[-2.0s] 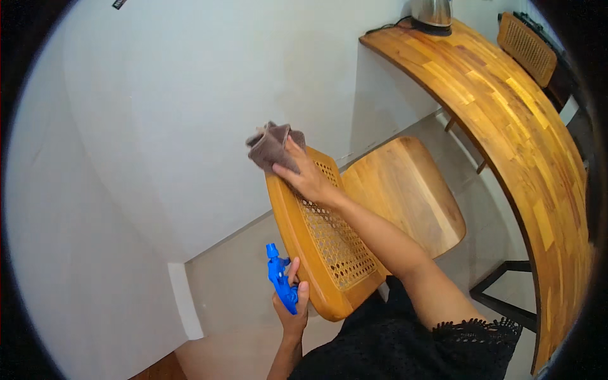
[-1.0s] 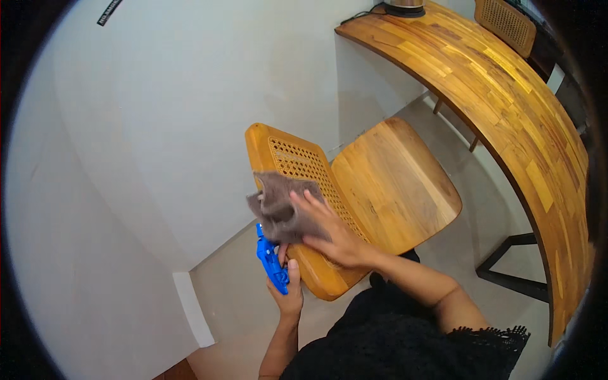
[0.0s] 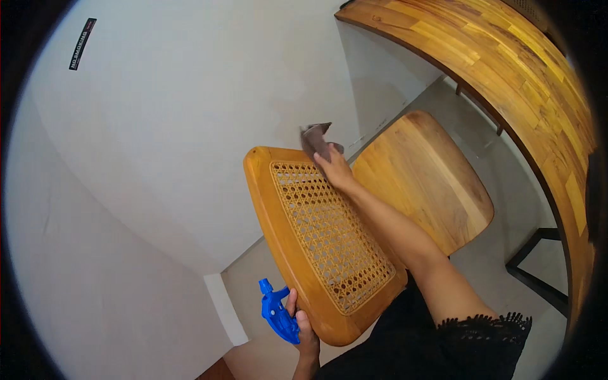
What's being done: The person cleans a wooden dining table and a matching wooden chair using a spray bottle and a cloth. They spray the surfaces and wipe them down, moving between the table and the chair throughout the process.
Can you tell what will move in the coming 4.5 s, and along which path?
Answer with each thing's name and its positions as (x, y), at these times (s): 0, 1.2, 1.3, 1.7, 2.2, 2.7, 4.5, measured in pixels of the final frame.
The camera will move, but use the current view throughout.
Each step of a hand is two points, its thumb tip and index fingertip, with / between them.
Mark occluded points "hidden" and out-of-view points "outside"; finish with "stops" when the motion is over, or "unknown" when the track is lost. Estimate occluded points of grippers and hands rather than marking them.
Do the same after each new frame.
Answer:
gray-brown cleaning cloth: (319, 142) (294, 153) (338, 143) (366, 169) (391, 133) (440, 151) (366, 183)
white spray bottle with blue trigger: (280, 314) (283, 314) (280, 322) (273, 330) (268, 325) (270, 318) hidden
left hand: (300, 312)/(289, 292) (303, 312)/(289, 292) (302, 322)/(291, 303) (293, 338)/(285, 314) (290, 331)/(281, 307) (290, 321)/(280, 296) unknown
right hand: (314, 155)/(324, 141) (307, 169)/(304, 148) (341, 151)/(336, 134) (367, 188)/(358, 177) (389, 158)/(379, 134) (440, 182)/(433, 158) (367, 205)/(354, 190)

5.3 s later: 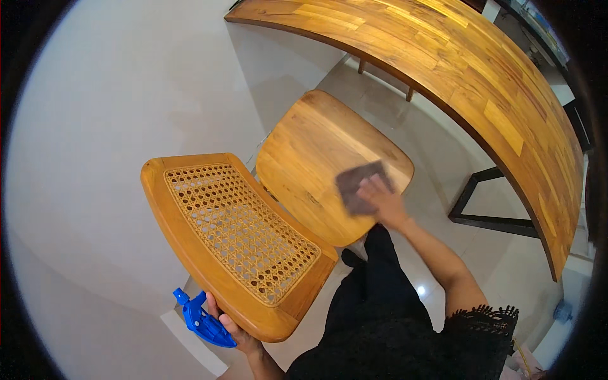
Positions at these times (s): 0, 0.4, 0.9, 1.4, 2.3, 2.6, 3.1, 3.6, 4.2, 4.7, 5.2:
gray-brown cleaning cloth: (363, 187) (334, 192) (275, 189) (337, 187) (319, 108) (341, 145) (384, 157) (366, 172) (320, 101) (332, 116) (330, 158)
white spray bottle with blue trigger: (205, 322) (211, 332) (208, 344) (206, 324) hidden hidden (198, 311) (206, 317) (200, 331) (209, 337) (213, 334)
left hand: (218, 318)/(207, 292) (226, 332)/(209, 306) (218, 341)/(204, 319) (219, 322)/(204, 294) unknown
right hand: (376, 208)/(362, 191) (351, 212)/(330, 200) (287, 204)/(269, 199) (347, 207)/(330, 193) (323, 134)/(307, 111) (345, 170)/(332, 150) (385, 188)/(374, 165) (372, 196)/(363, 177) (327, 124)/(316, 100) (329, 142)/(318, 117) (347, 173)/(328, 161)

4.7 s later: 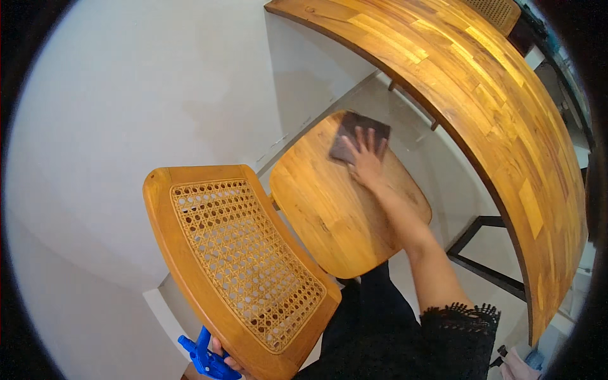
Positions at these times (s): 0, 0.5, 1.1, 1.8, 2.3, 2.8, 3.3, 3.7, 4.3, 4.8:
gray-brown cleaning cloth: (360, 139) (350, 184) (379, 208) (291, 196) (292, 153) (278, 179) (357, 192) (396, 212) (495, 286) (561, 213)
white spray bottle with blue trigger: (208, 359) (212, 356) (212, 341) (214, 364) (209, 366) (210, 363) (210, 343) (203, 333) outside outside
left hand: (216, 366)/(202, 337) (229, 362)/(215, 333) (226, 342)/(215, 312) (223, 364)/(214, 334) (223, 370)/(203, 344) (214, 368)/(196, 341) (223, 343)/(207, 314) (218, 333)/(204, 304) outside/(227, 365) outside/(458, 371)
right hand: (351, 166)/(346, 138) (363, 202)/(347, 187) (388, 229)/(374, 211) (295, 225)/(281, 215) (300, 172)/(284, 160) (285, 202)/(270, 190) (360, 215)/(346, 196) (396, 236)/(389, 217) (502, 308)/(500, 292) (550, 223)/(559, 204)

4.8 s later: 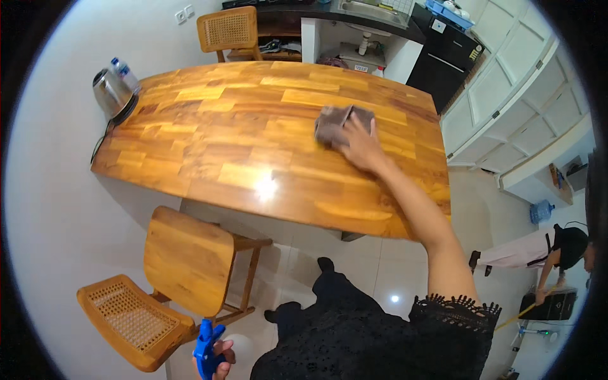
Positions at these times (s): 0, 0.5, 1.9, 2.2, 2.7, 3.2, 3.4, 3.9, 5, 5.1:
gray-brown cleaning cloth: (343, 127) (376, 208) (412, 168) (404, 118) (410, 124) (410, 140) (354, 127) (427, 194) (315, 99) (292, 96)
white spray bottle with blue trigger: (222, 351) (303, 290) (477, 191) (466, 174) (448, 133) (485, 147) (500, 172) (498, 172) (410, 83) (393, 74)
left hand: (226, 366)/(215, 330) (282, 304)/(291, 267) (495, 187)/(481, 163) (483, 176)/(459, 154) (463, 130)/(435, 121) (508, 146)/(488, 149) (526, 177)/(509, 181) (520, 175)/(502, 183) (421, 71)/(406, 80) (404, 61)/(387, 70)
right hand: (338, 147)/(332, 125) (389, 241)/(370, 222) (427, 197)/(416, 183) (411, 143)/(400, 125) (430, 134)/(422, 129) (426, 138)/(425, 144) (374, 136)/(363, 139) (441, 184)/(445, 198) (339, 102)/(325, 106) (318, 98)/(301, 103)

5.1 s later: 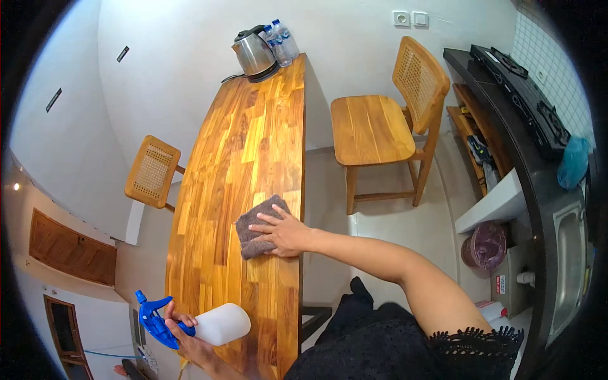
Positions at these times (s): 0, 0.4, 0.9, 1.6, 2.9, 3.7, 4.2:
gray-brown cleaning cloth: (263, 226) (273, 138) (289, 79) (249, 112) (253, 117) (225, 144) (218, 294)
white spray bottle with blue trigger: (199, 324) (217, 230) (225, 171) (224, 179) (185, 254) (189, 326) (179, 303)
left hand: (165, 320)/(169, 304) (190, 222)/(195, 213) (199, 162)/(203, 163) (225, 176)/(221, 180) (182, 251)/(174, 254) (181, 332)/(173, 330) (173, 313)/(163, 308)
right hand: (271, 255)/(256, 239) (273, 160)/(265, 150) (284, 94)/(281, 87) (249, 130)/(241, 124) (255, 131)/(247, 124) (224, 170)/(216, 161) (247, 308)/(232, 319)

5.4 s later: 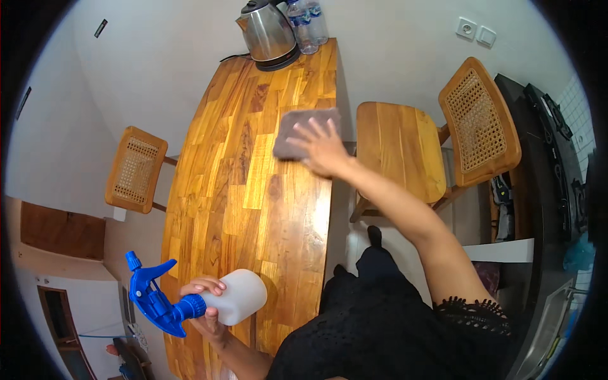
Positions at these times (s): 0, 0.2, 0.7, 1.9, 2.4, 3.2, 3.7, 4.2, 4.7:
gray-brown cleaning cloth: (306, 134) (274, 232) (301, 76) (261, 129) (232, 114) (186, 176) (223, 94) (209, 127) (246, 117)
white spray bottle with blue trigger: (211, 300) (205, 289) (218, 231) (374, 112) (391, 106) (373, 107) (377, 103) (387, 117) (397, 112)
left hand: (215, 310)/(196, 285) (207, 296)/(192, 273) (223, 232)/(202, 223) (324, 119)/(312, 101) (249, 109)/(237, 104) (197, 160)/(184, 161) (240, 87)/(229, 85) (226, 113)/(212, 114) (263, 112)/(250, 104)
right hand: (303, 170)/(286, 148) (298, 261)/(268, 246) (288, 99)/(287, 84) (374, 91)/(357, 92) (388, 96)/(379, 99) (372, 104)/(367, 106) (378, 101)/(373, 101) (382, 112)/(377, 111) (392, 110)/(388, 106)

